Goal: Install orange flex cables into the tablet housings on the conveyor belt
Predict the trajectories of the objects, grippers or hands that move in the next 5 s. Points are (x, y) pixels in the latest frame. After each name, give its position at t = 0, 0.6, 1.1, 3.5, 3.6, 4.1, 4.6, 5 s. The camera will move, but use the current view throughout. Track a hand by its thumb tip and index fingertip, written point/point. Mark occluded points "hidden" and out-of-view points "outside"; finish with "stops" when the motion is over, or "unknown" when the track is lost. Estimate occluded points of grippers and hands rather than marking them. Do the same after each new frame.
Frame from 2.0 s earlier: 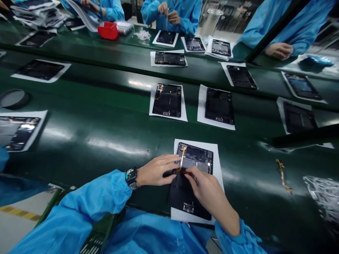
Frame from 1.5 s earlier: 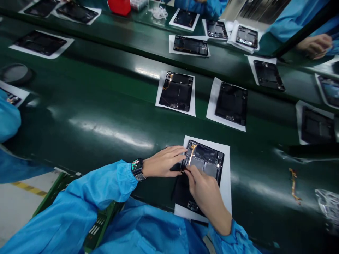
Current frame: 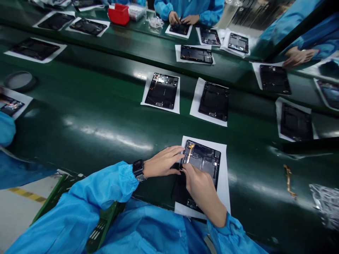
black tablet housing on white sheet: (198, 175) (214, 188) (223, 145) (212, 88) stops
black tablet housing on white sheet: (214, 101) (214, 101) (214, 101) (206, 177) (204, 179) stops
orange flex cable: (189, 154) (197, 166) (206, 130) (264, 78) stops
orange flex cable: (289, 181) (289, 181) (272, 174) hidden (238, 189) (209, 157) (192, 151) (192, 150)
left hand: (180, 174)/(187, 158) (202, 144)/(204, 139) (218, 116)/(216, 115) (214, 210)/(220, 177) (218, 209)/(224, 171) (197, 162)/(199, 161) (190, 163)/(194, 161) (191, 165)/(196, 163)
right hand: (187, 170)/(183, 171) (270, 160)/(264, 162) (284, 163)/(283, 167) unknown

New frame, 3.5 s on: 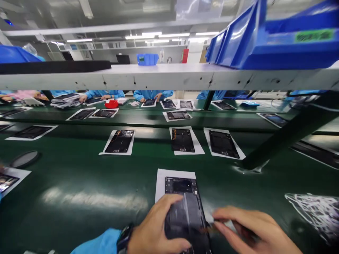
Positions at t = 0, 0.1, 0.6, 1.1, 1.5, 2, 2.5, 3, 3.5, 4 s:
orange flex cable: hidden (193, 211) (177, 189) (171, 189) (171, 189) (172, 191) stops
left hand: (186, 246)/(182, 204) (189, 243)/(184, 198) (168, 196)/(170, 195) (167, 202)/(171, 199) (168, 203)/(173, 200) (168, 203)/(171, 200) (168, 204)/(172, 201) (169, 206)/(172, 204) (171, 208)/(173, 206) (170, 208)/(173, 207)

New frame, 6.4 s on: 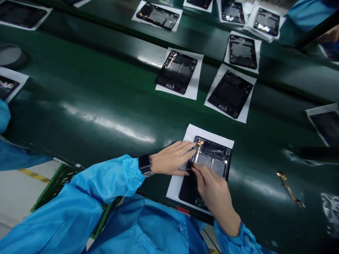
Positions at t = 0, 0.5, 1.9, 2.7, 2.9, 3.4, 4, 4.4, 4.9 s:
black tablet housing on white sheet: (205, 174) (206, 174) (206, 178) (218, 134) (223, 122) (233, 97) stops
black tablet housing on white sheet: (230, 94) (230, 94) (230, 94) (230, 94) (230, 94) (230, 94) (190, 79) (197, 138) (191, 170)
orange flex cable: (198, 152) (198, 153) (195, 158) (211, 117) (215, 106) (222, 82) stops
orange flex cable: (289, 190) (289, 190) (289, 190) (264, 164) (270, 165) (283, 167) (270, 167) (284, 172) (294, 207)
left hand: (189, 173)/(198, 152) (189, 173)/(198, 153) (208, 146)/(210, 139) (238, 104)/(234, 102) unknown
right hand: (196, 171)/(193, 169) (198, 172)/(195, 169) (246, 161)/(238, 158) (274, 166)/(268, 165) (271, 165)/(270, 161) (298, 172)/(291, 169) (300, 173)/(289, 167) (324, 182)/(306, 177) outside/(326, 206)

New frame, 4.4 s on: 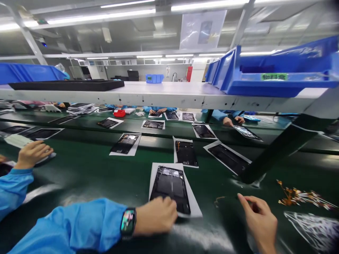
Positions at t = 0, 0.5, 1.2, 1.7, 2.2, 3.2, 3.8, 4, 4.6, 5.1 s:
black tablet housing on white sheet: (171, 189) (177, 234) (179, 230) (179, 232) (179, 232) (182, 235) (182, 235) (181, 234) (181, 234) (182, 232)
orange flex cable: (227, 198) (218, 216) (188, 232) (170, 201) (165, 196) (165, 197) (167, 196) (167, 196) (167, 196) (167, 200)
left hand: (170, 216)/(169, 213) (178, 202)/(176, 201) (180, 187)/(179, 188) (161, 215)/(166, 211) (162, 207)/(164, 207) (164, 209)/(167, 207) (165, 212)/(168, 211) (165, 212)/(168, 212) (165, 214)/(168, 212) (164, 216)/(168, 207)
right hand: (240, 195)/(243, 198) (229, 209)/(231, 208) (203, 231)/(200, 230) (172, 192)/(171, 194) (167, 189)/(167, 188) (167, 191)/(169, 185) (167, 190)/(171, 183) (167, 190)/(172, 183) (167, 189)/(172, 183) (179, 180)/(174, 181)

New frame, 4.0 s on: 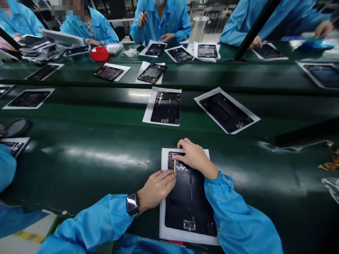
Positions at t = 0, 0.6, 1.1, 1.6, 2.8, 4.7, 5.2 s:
black tablet housing on white sheet: (189, 193) (188, 194) (190, 192) (192, 190) (201, 188) hidden (174, 172)
orange flex cable: (175, 165) (171, 166) (174, 169) (181, 165) (193, 165) hidden (162, 163)
left hand: (174, 184)/(176, 181) (173, 184)/(177, 181) (173, 186)/(177, 177) (170, 187)/(176, 175) (171, 192)/(175, 168) unknown
right hand: (175, 157)/(180, 149) (174, 156)/(180, 149) (192, 149)/(184, 149) (187, 180)/(184, 178) (175, 189)/(174, 185) unknown

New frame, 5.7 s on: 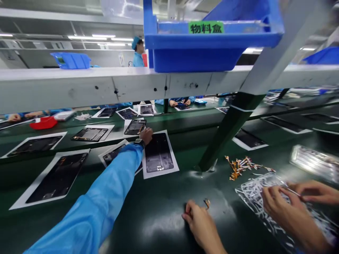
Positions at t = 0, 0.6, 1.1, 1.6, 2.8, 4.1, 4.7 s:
black tablet housing on white sheet: (117, 155) (117, 161) (115, 183) hidden outside outside outside
orange flex cable: (207, 204) (186, 197) (186, 203) (145, 246) (118, 249) (121, 249) (121, 247)
left hand: (156, 135)/(154, 132) (131, 176)/(132, 172) (115, 212)/(122, 207) unknown
right hand: (186, 213)/(188, 216) (179, 202)/(177, 205) (180, 201)/(179, 198) (157, 242)/(160, 228) (122, 228)/(120, 230) (124, 232)/(126, 221) (124, 228)/(126, 221)

